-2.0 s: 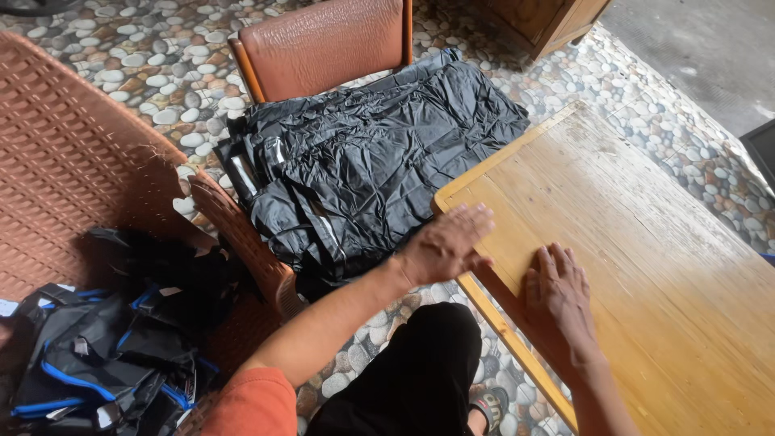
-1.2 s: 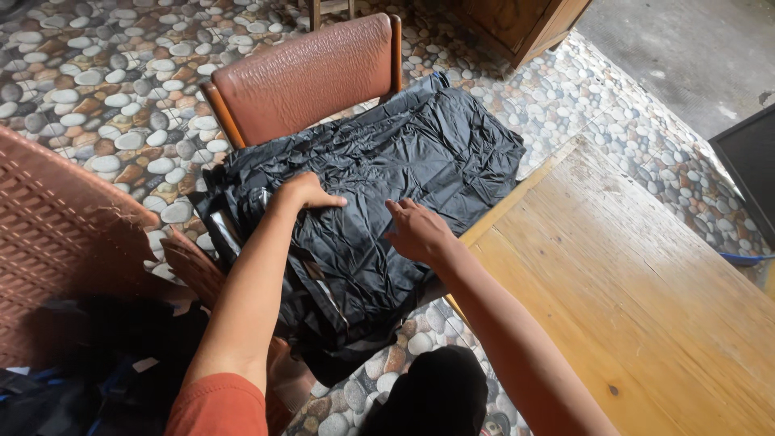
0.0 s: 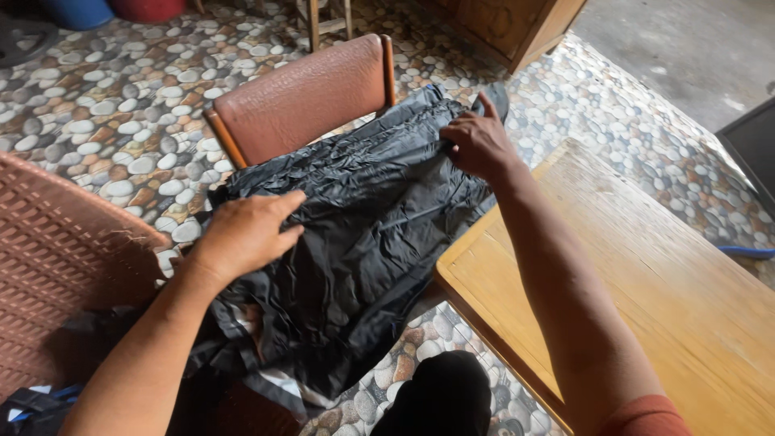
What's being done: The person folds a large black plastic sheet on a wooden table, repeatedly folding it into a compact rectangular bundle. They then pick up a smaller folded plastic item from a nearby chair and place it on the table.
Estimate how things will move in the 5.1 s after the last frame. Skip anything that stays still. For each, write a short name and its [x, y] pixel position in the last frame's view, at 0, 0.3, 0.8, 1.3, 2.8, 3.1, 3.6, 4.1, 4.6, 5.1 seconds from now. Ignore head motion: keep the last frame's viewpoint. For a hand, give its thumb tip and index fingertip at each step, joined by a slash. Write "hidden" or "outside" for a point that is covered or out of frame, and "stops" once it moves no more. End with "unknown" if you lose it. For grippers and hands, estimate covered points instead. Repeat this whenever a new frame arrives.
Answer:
black plastic sheet: [363, 224] [399, 206] [633, 205] [690, 333] outside stops
feather duster with blue handle: hidden hidden hidden outside outside [658, 344] [663, 330] outside outside [703, 346]
left hand: [297, 230]/[303, 200] [308, 191]/[308, 162] [515, 103]/[542, 44] [654, 213]/[675, 189] [645, 350]/[649, 308] [647, 302]/[642, 277] [668, 284]/[670, 258] [609, 288]/[600, 248] [616, 276]/[608, 248] [617, 241]/[604, 230]
right hand: [451, 151]/[440, 142] [517, 109]/[517, 104] outside outside outside outside/[675, 407] outside/[684, 403] outside outside [665, 426]/[686, 391]

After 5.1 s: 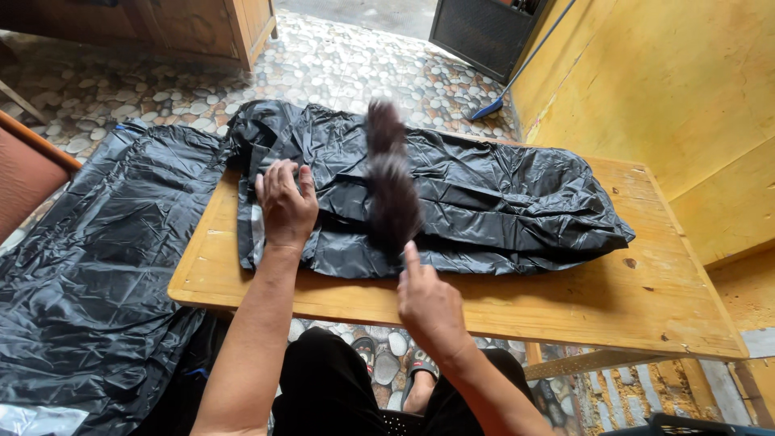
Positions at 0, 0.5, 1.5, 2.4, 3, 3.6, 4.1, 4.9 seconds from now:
black plastic sheet: [426, 196] [426, 196] [426, 196] [426, 196] [425, 189] [441, 199] [445, 109] [436, 159]
feather duster with blue handle: [395, 206] [486, 220] [393, 216] [638, 186] stops
left hand: [307, 169]/[298, 166] [341, 201]/[324, 183] [327, 197]/[320, 185] [303, 149]/[238, 127] [309, 144]/[284, 159] [299, 167]/[295, 156] [281, 117]/[268, 104] [273, 158]/[280, 152]
right hand: [404, 279]/[406, 243] [519, 286]/[514, 255] [442, 288]/[432, 250] [665, 236]/[689, 237] [576, 187]/[572, 191] [594, 210]/[591, 197] [631, 170]/[668, 140] [654, 198]/[627, 182]

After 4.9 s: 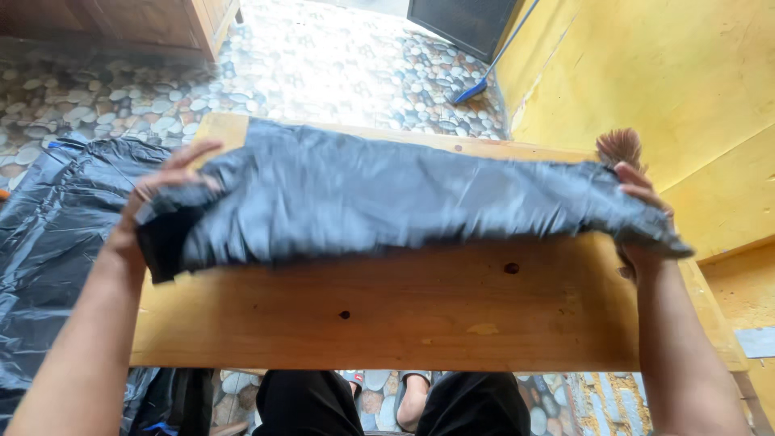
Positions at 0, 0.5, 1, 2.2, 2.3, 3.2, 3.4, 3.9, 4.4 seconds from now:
black plastic sheet: [394, 196] [376, 236] stops
feather duster with blue handle: [625, 160] [625, 160] [656, 252] [615, 269] [572, 260] [381, 243] [319, 268] [643, 266] [656, 261]
left hand: [207, 191]/[215, 183] [139, 186]/[151, 155] [228, 224]/[176, 178] [292, 242]/[274, 227] [321, 230]/[301, 186] [298, 204]/[276, 179] [309, 213]/[276, 180] [317, 222]/[286, 191] [179, 204]/[79, 199]
right hand: [652, 210]/[621, 190] [649, 229]/[646, 198] [665, 305]/[678, 317] [605, 318]/[614, 288] [561, 330]/[563, 290] [380, 313]/[378, 269] [368, 332]/[359, 284] [646, 309]/[647, 280] [653, 292]/[694, 273]

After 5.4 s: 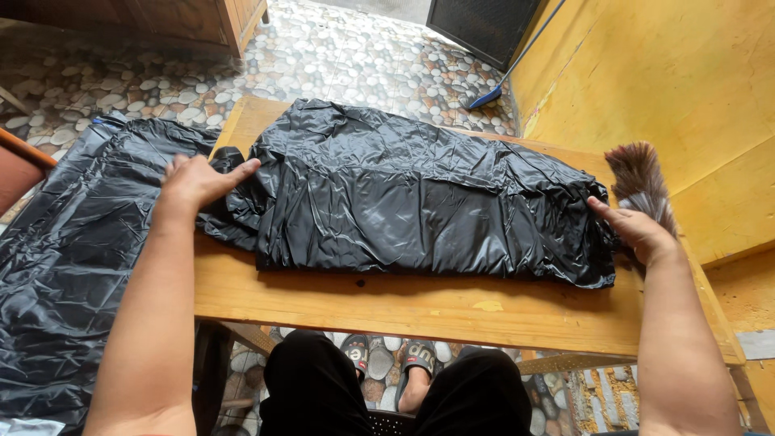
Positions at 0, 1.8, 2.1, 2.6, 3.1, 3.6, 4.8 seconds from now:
black plastic sheet: [406, 197] [443, 74] [430, 220] [414, 242] [420, 233] [411, 230] [418, 232]
left hand: [259, 159]/[200, 159] [263, 89]/[217, 72] [231, 195]/[248, 184] [275, 269]/[274, 199] [355, 344]/[360, 262] [302, 259]/[315, 206] [322, 211]/[320, 211]
right hand: [586, 199]/[598, 215] [655, 169]/[640, 148] [616, 235]/[602, 223] [601, 293]/[614, 235] [496, 336]/[495, 271] [427, 285]/[415, 230] [325, 294]/[329, 256]

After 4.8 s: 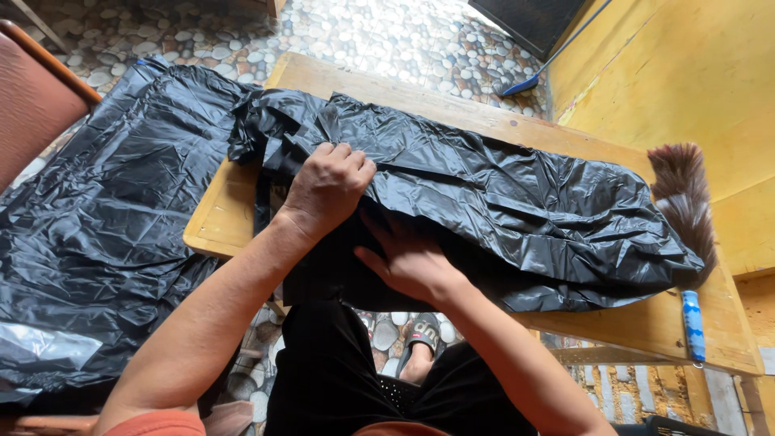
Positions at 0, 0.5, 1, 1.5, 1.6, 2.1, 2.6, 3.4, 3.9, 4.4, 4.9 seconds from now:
black plastic sheet: [454, 206] [455, 204] [445, 210] [445, 199] [447, 196] [440, 202] [437, 179] [451, 181] [447, 182] [443, 185] [438, 184]
left hand: [363, 173]/[360, 173] [347, 195]/[355, 187] [381, 316]/[399, 215] [368, 302]/[397, 230] [372, 291]/[394, 230] [241, 246]/[267, 177] [314, 197]/[333, 185] [322, 151]/[325, 128] [312, 148]/[310, 133] [314, 154]/[310, 135] [326, 159]/[320, 153]
right hand: [358, 254]/[362, 219] [354, 225]/[354, 206] [557, 330]/[576, 250] [605, 283]/[554, 234] [612, 284]/[556, 234] [635, 280]/[567, 242] [599, 257]/[581, 241] [656, 280]/[671, 235] [645, 293]/[684, 225] [648, 250]/[657, 252] [611, 219]/[623, 220]

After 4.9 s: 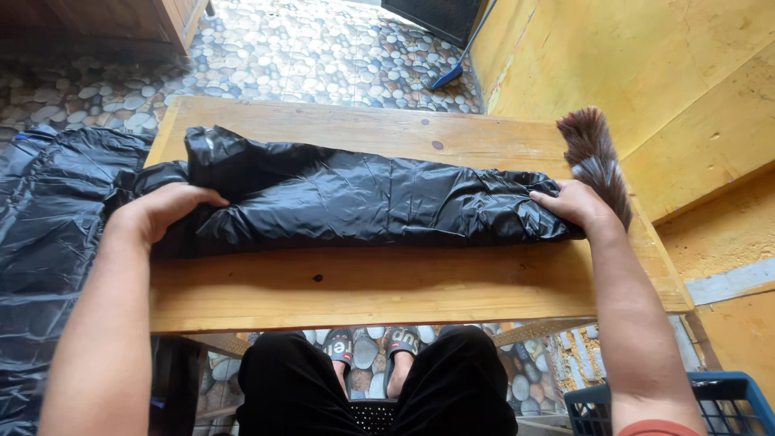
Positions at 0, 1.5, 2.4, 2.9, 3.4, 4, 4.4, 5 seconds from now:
black plastic sheet: [357, 200] [357, 201] [345, 201] [338, 200] stops
left hand: [228, 203]/[226, 196] [271, 180]/[244, 130] [300, 169]/[284, 169] [296, 166]/[276, 169] [292, 165]/[281, 153] stops
right hand: [530, 195]/[543, 193] [404, 185]/[419, 175] [450, 175]/[464, 153] [485, 166]/[509, 173] [502, 155]/[514, 155] [440, 183]/[450, 159] [490, 173]/[504, 154] [501, 173]/[510, 157]

